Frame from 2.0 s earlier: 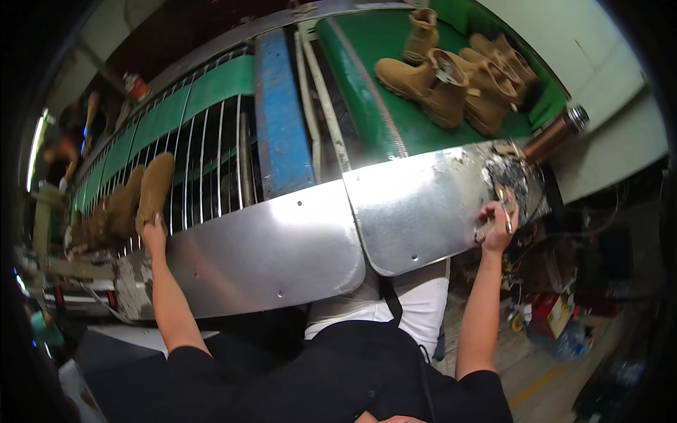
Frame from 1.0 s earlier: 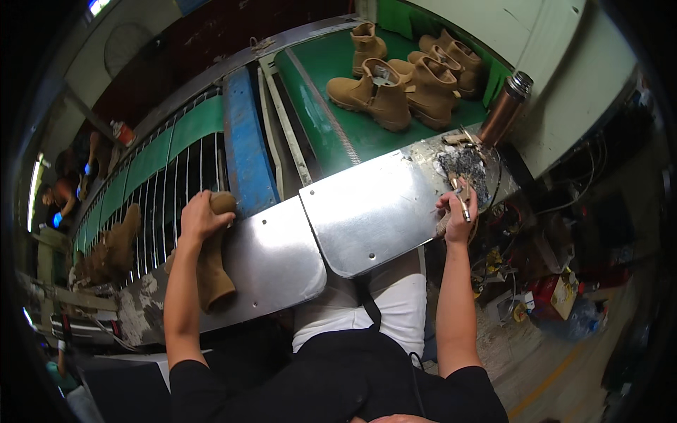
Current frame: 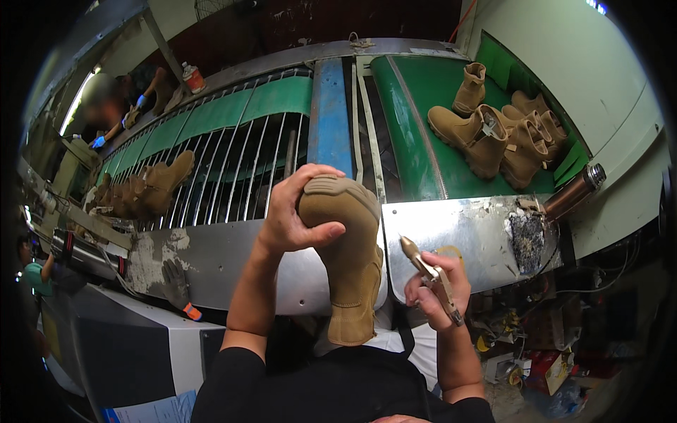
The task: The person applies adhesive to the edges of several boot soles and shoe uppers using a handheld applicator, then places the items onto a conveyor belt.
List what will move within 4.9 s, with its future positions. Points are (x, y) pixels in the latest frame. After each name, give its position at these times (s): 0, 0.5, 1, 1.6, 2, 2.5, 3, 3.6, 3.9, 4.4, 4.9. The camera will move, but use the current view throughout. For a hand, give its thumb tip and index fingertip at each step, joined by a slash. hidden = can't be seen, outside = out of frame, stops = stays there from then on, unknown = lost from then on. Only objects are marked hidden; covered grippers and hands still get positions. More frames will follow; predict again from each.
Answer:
handheld glue applicator with hose: (432, 277) (395, 252) (386, 276) (397, 281) (386, 277) (367, 276) (375, 282) (393, 315) (414, 322) (432, 318) (453, 307)
tan suede boot: (347, 254) (329, 238) (311, 243) (291, 244) (274, 240) (273, 269) (290, 273) (321, 259) (324, 264) (328, 276) (338, 275)
left hand: (344, 230)/(335, 175) (305, 187)/(307, 152) (273, 185)/(284, 153) (244, 181)/(258, 161) (219, 217)/(229, 210) (233, 300)/(243, 301) (263, 317)/(278, 318) (325, 310)/(352, 319) (354, 310)/(384, 327) (386, 291)/(415, 307) (361, 370)/(390, 333)
right hand: (417, 292)/(423, 255) (385, 261)/(383, 235) (378, 285)/(374, 262) (394, 290)/(384, 269) (378, 282)/(374, 264) (358, 277)/(357, 257) (366, 284)/(368, 263) (384, 317)/(385, 295) (406, 326)/(406, 304) (422, 324)/(423, 303) (446, 316)/(452, 293)

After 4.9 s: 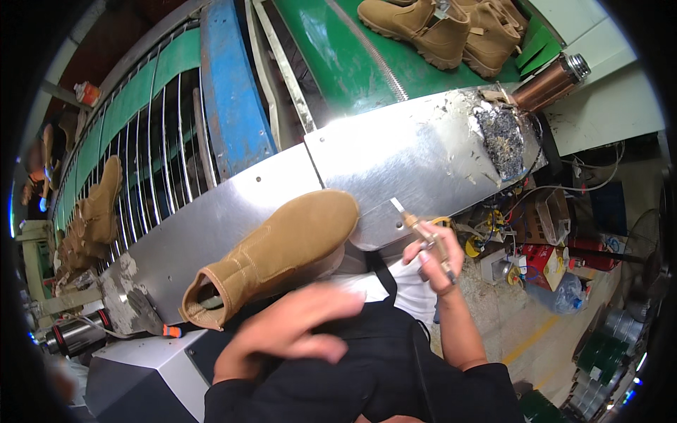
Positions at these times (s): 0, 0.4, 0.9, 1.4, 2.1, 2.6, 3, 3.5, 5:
handheld glue applicator with hose: (427, 241) (490, 172) (488, 172) (495, 172) (503, 171) (487, 165) (489, 170) (482, 169) (198, 138)
tan suede boot: (270, 254) (275, 252) (387, 41) (397, 37) stops
tan suede boot: (100, 203) (100, 203) (100, 203) (100, 203) (112, 192) (116, 197) (199, 248) (207, 267) (167, 319)
left hand: (339, 356)/(357, 304) (209, 265)/(215, 258) (370, 9)/(364, 3) (275, 203)/(275, 190) (97, 189)/(107, 204) (120, 211)/(134, 224) (243, 319)/(232, 300) (248, 202)/(219, 170) (205, 226)/(167, 157)
right hand: (422, 254)/(423, 224) (486, 166)/(489, 148) (484, 171)/(489, 151) (488, 169)/(495, 148) (495, 164)/(503, 146) (480, 160)/(488, 141) (483, 167)/(491, 146) (477, 166)/(485, 144) (168, 190)/(185, 103)

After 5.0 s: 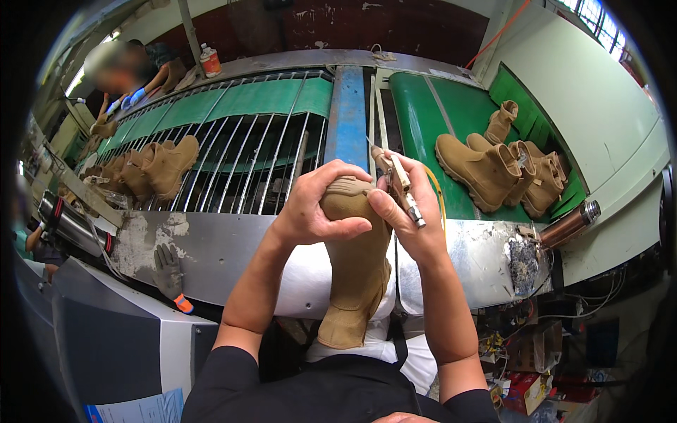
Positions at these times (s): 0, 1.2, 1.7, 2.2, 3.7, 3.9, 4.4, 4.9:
handheld glue applicator with hose: (398, 183) (419, 230) (404, 281) (403, 299) (381, 292) (377, 302) (402, 319) (441, 325)
tan suede boot: (354, 259) (358, 254) (351, 245) (327, 249) (300, 270) (315, 267) (340, 265) (345, 272)
left hand: (368, 230)/(364, 178) (360, 202)/(358, 162) (340, 178)/(341, 151) (303, 164)/(305, 146) (261, 310)/(272, 314) (286, 317)/(301, 321) (335, 315)/(358, 326) (380, 310)/(404, 332)
right hand: (369, 196)/(389, 157) (410, 237)/(405, 209) (400, 287)/(395, 267) (398, 301)/(393, 284) (374, 294)/(378, 275) (369, 303)/(374, 283) (394, 321)/(393, 304) (431, 329)/(427, 314)

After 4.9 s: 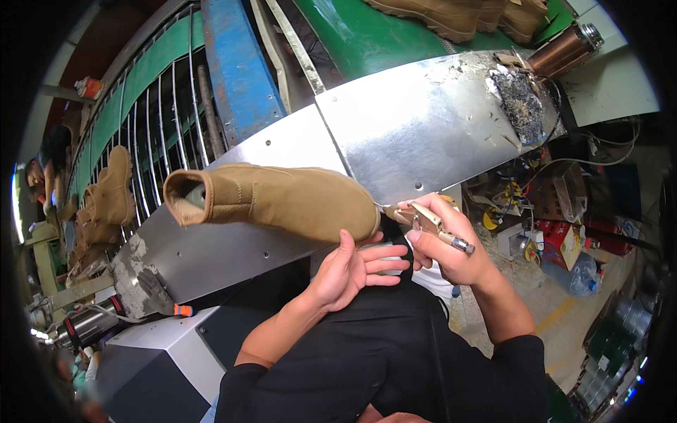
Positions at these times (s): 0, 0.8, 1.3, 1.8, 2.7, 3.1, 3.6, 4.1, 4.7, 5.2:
handheld glue applicator with hose: (427, 224) (438, 226) (496, 135) (496, 142) (507, 132) (515, 123) (508, 56) (497, 60) (513, 80) (517, 179)
tan suede boot: (277, 201) (282, 207) (291, 187) outside outside stops
tan suede boot: (110, 190) (110, 190) (110, 190) (110, 190) (110, 190) (110, 190) (110, 190) (110, 190) (110, 190) (129, 173)
left hand: (342, 227)/(390, 238) (341, 305)/(362, 255) (200, 183)/(208, 166) outside (296, 142)/(286, 117) (290, 134)/(285, 118) (286, 131)/(283, 118) (287, 130)/(283, 118) (285, 125)/(280, 108) (115, 172)/(109, 182)
right hand: (414, 236)/(403, 213) (432, 238)/(428, 207) (495, 132)/(494, 113) (490, 145)/(495, 123) (502, 124)/(506, 110) (507, 109)/(511, 100) (502, 42)/(502, 39) (489, 47)/(493, 43) (503, 76)/(509, 66) (513, 169)/(518, 153)

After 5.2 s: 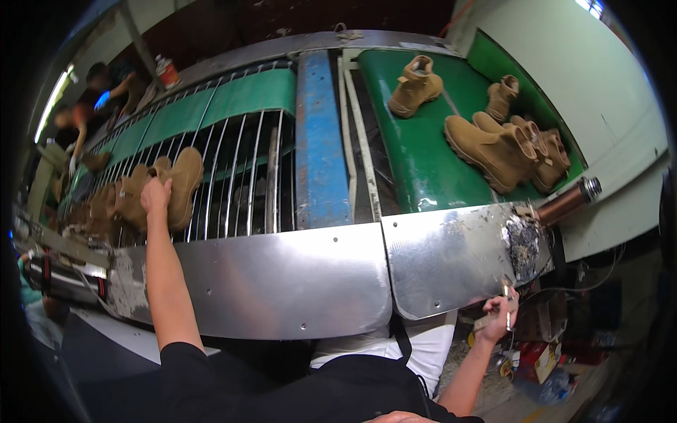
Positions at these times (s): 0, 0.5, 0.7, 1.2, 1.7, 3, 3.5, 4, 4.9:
handheld glue applicator with hose: (507, 307) (475, 300) (469, 299) (416, 324) (440, 314) (416, 276) (397, 292) (388, 316) (369, 308)
tan suede boot: (180, 186) (224, 219) (262, 283) (297, 325) (297, 325) (341, 285) (325, 269) (299, 268) (278, 292)
left hand: (169, 176)/(157, 180) (208, 278)/(204, 273) (240, 334)/(239, 329) (404, 362)/(394, 351) (414, 340)/(408, 331) (344, 244)/(331, 184) (305, 204)/(304, 161) (249, 193)/(253, 167) (254, 347)/(268, 341)
right hand: (505, 299)/(512, 287) (466, 299)/(476, 282) (456, 303)/(472, 283) (399, 325)/(426, 317) (424, 315)/(452, 311) (397, 292)/(396, 247) (387, 299)/(388, 270) (381, 320)/(378, 298) (359, 309)/(363, 286)

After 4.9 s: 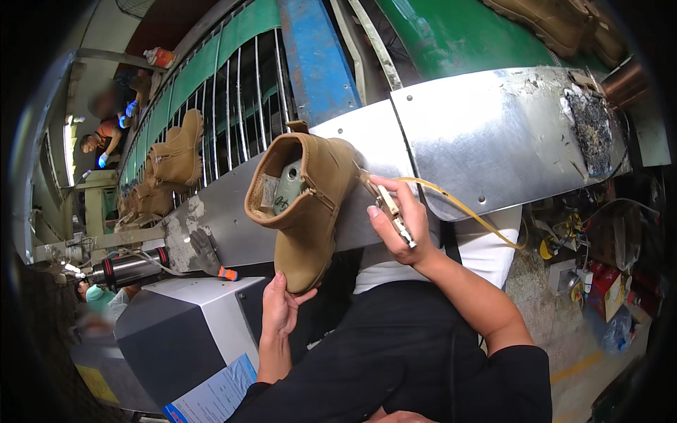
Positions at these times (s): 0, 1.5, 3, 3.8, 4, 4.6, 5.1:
handheld glue applicator with hose: (387, 208) (431, 256) (576, 157) (581, 154) (581, 156) (584, 163) (577, 155)
tan suede boot: (305, 206) (325, 191) outside stops
tan suede boot: (178, 152) (178, 152) (178, 152) (195, 147) (200, 138) (260, 203) (267, 219)
left hand: (277, 270)/(297, 262) (393, 185)/(447, 195) (485, 16)/(480, 2) (176, 132)/(174, 146) (182, 132)/(183, 142) (286, 270)/(278, 253) (294, 177)/(248, 135)
right hand: (374, 210)/(376, 180) (423, 257)/(431, 227) (573, 147)/(576, 131) (580, 149)/(584, 134) (579, 148)/(584, 133) (582, 151)/(586, 133) (578, 149)/(581, 131)

